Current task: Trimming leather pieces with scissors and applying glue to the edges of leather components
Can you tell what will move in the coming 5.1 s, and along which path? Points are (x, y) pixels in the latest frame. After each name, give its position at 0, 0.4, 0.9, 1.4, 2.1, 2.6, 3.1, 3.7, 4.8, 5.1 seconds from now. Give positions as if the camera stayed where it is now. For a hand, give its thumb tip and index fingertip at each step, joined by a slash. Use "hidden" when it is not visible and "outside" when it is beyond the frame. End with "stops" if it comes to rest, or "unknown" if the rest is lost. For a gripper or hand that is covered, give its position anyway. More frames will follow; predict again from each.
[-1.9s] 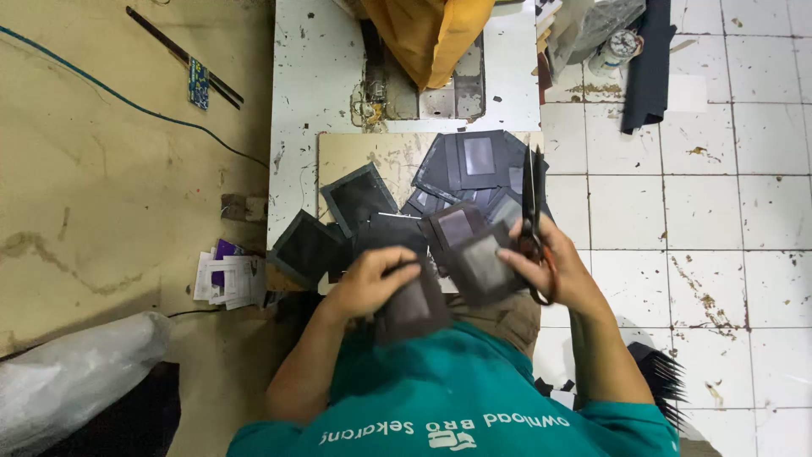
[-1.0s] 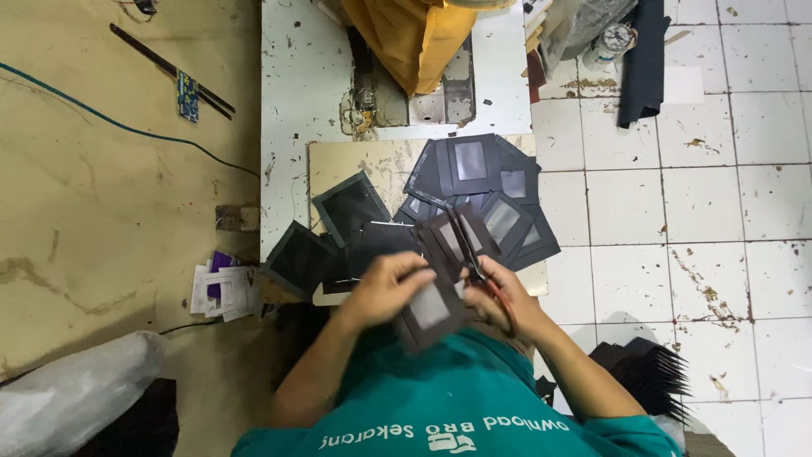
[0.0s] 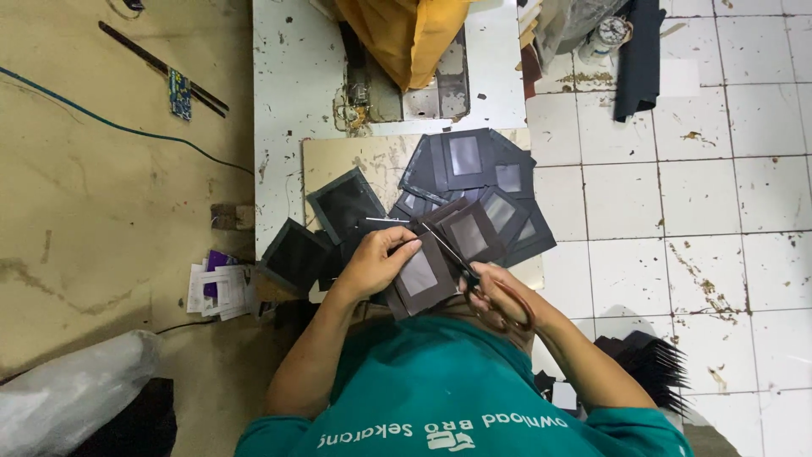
large scissors with orange handles: (472, 277) (476, 276) (524, 222) (470, 279) (496, 296) (511, 266) (477, 268) (511, 273) (479, 270) (489, 251)
chain of brown leather window pieces: (417, 277) (454, 323) (421, 286) (421, 292) (471, 363) (401, 262) (401, 268) (472, 319) (403, 272) (417, 262)
left hand: (417, 246)/(422, 247) (449, 295)/(451, 303) (423, 250)/(424, 251) (422, 260)/(421, 259) (385, 356)/(394, 341) (411, 246)/(405, 246) (408, 257)/(399, 252) (449, 323)/(459, 288) (414, 241)/(418, 239) (407, 249)/(409, 242)
right hand: (481, 269)/(461, 290) (444, 311)/(449, 281) (499, 237)/(519, 215) (471, 281)/(471, 300) (480, 347)/(480, 318) (497, 276)/(493, 258) (481, 270)/(468, 284) (480, 320)/(485, 288) (478, 274)/(474, 290) (463, 274)/(465, 252)

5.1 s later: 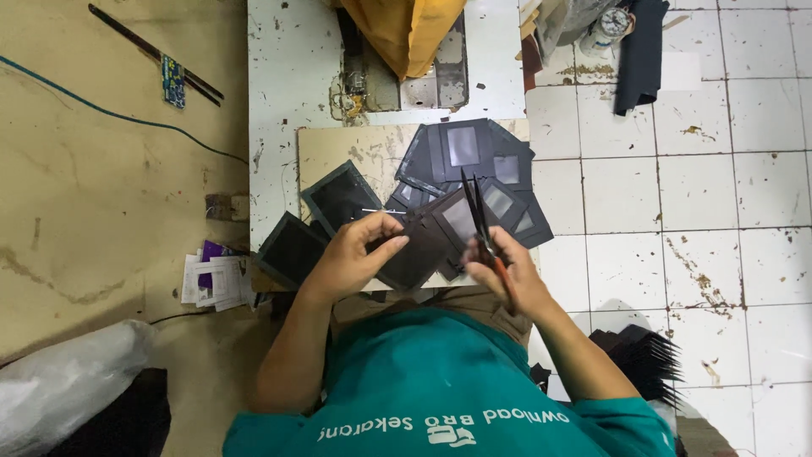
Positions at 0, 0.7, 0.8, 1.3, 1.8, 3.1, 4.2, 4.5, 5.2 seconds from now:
large scissors with orange handles: (487, 244) (451, 226) (455, 226) (485, 273) (465, 293) (498, 276) (452, 226) (485, 195) (498, 200)
stack of brown leather window pieces: (457, 222) (457, 222) (457, 222) (457, 222) (457, 222) (457, 222) (444, 207) (426, 225) (361, 152)
chain of brown leather window pieces: (414, 254) (396, 254) (394, 258) (393, 261) (397, 269) (440, 298) hidden hidden hidden
left hand: (404, 241)/(406, 234) (399, 252)/(402, 240) (390, 237)/(395, 234) (382, 236)/(391, 235) (389, 239)/(396, 241) (441, 282)/(448, 280) (443, 218)/(434, 199) (412, 215)/(410, 202) (371, 149)/(334, 124)
right hand: (460, 266)/(463, 245) (423, 248)/(430, 230) (430, 248)/(432, 226) (463, 288)/(466, 272) (486, 299)/(447, 304) (458, 290)/(469, 268) (440, 243)/(449, 219) (453, 203)/(477, 186) (461, 198)/(480, 186)

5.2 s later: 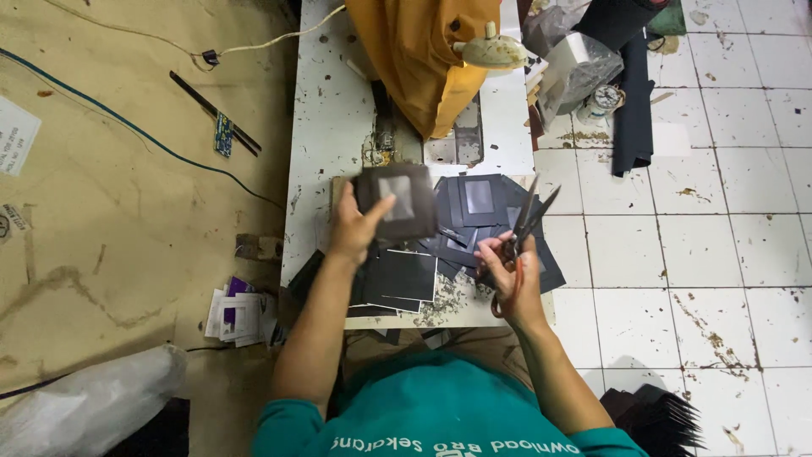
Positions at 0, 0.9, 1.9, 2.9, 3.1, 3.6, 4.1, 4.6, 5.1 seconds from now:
large scissors with orange handles: (514, 248) (498, 266) (548, 251) (547, 228) (537, 228) (517, 242) (441, 302) (436, 243) (438, 241)
stack of brown leather window pieces: (396, 201) (329, 141) stops
chain of dark gray leather window pieces: (476, 201) (476, 201) (467, 217) (425, 231) (418, 231) (418, 231) (418, 231) (405, 221) (399, 226)
black card with white edges: (406, 275) (406, 275) (406, 275) (406, 275) (406, 275) (406, 275) (377, 355) (366, 334) (388, 282)
left hand: (402, 199)/(369, 177) (329, 135)/(291, 136) (454, 244)/(441, 212) (360, 221)/(347, 199) (417, 315)/(413, 304) (361, 345)/(350, 327) (370, 364)/(380, 355) (364, 325)/(366, 317) (383, 279)/(364, 266)
right hand: (480, 245)/(497, 235) (489, 266)/(482, 263) (527, 253)/(546, 244) (524, 233)/(538, 224) (520, 231)/(532, 223) (512, 252)/(512, 232) (429, 312)/(435, 292) (431, 248)/(432, 240) (427, 240)/(433, 235)

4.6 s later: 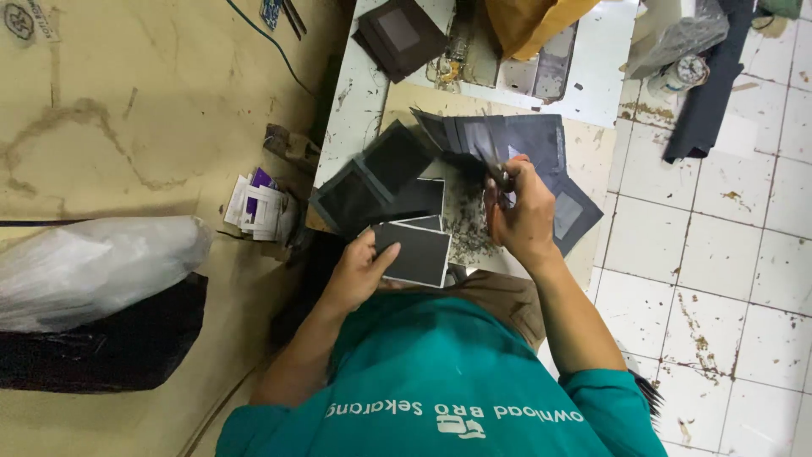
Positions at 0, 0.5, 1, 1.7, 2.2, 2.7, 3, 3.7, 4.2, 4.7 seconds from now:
large scissors with orange handles: (500, 178) (513, 173) (471, 246) (481, 132) (503, 116) (549, 218) (550, 252) (575, 223) (610, 232) (657, 246)
chain of dark gray leather window pieces: (469, 146) (468, 148) (477, 156) (475, 167) (483, 158) (516, 235) (530, 271) (533, 267) (531, 251) (558, 254)
black card with white edges: (412, 254) (433, 209) stops
left hand: (399, 246)/(400, 240) (426, 205)/(406, 187) (443, 235)/(411, 181) (426, 349)/(454, 300) (375, 348)/(390, 337) (476, 269)/(483, 227) (522, 233)/(528, 227) (530, 261)/(530, 248) (494, 239)/(494, 234) (505, 228)/(516, 222)
right hand: (493, 181)/(498, 173) (499, 170)/(509, 165) (466, 274)/(472, 239) (487, 157)/(488, 123) (511, 135)/(507, 115) (528, 236)/(543, 221) (517, 262)/(528, 246) (549, 224)/(561, 215) (569, 235)/(591, 225) (606, 246)/(632, 239)

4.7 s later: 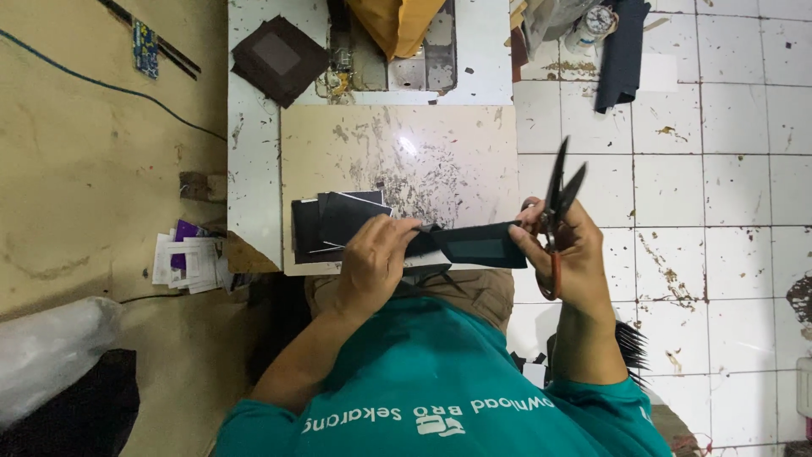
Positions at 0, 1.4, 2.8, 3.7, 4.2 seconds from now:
large scissors with orange handles: (552, 218) (493, 278) (513, 267) (484, 253) (528, 202)
chain of dark gray leather window pieces: (469, 245) (449, 280) (437, 266) (450, 298) (434, 278)
dark gray leather window piece: hidden hidden (470, 215) (450, 209) (450, 209)
left hand: (411, 233)/(420, 225) (456, 252)/(462, 239) (429, 240)/(430, 233) (439, 264)/(439, 264) (426, 252)/(427, 250)
right hand: (509, 229)/(529, 217) (458, 303)/(471, 282) (506, 264)/(494, 276) (461, 283)/(466, 264) (505, 226)/(519, 206)

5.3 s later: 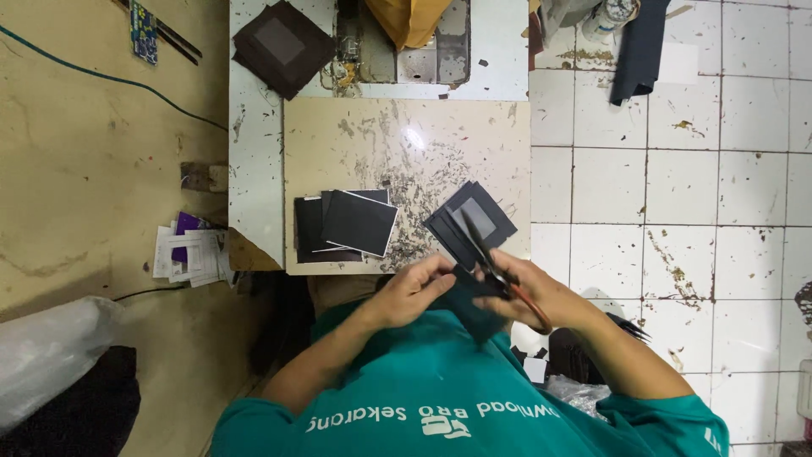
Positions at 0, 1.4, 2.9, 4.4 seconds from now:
large scissors with orange handles: (494, 269) (497, 253) (523, 257) (509, 220)
chain of dark gray leather window pieces: (477, 302) (450, 282) (438, 270) (450, 248)
left hand: (454, 281)/(454, 281) (442, 255)/(433, 249) (437, 236)/(436, 230) (431, 230)/(434, 224)
right hand: (477, 304)/(473, 286) (502, 270)/(499, 244) (512, 271)/(507, 259) (490, 239)/(505, 219)

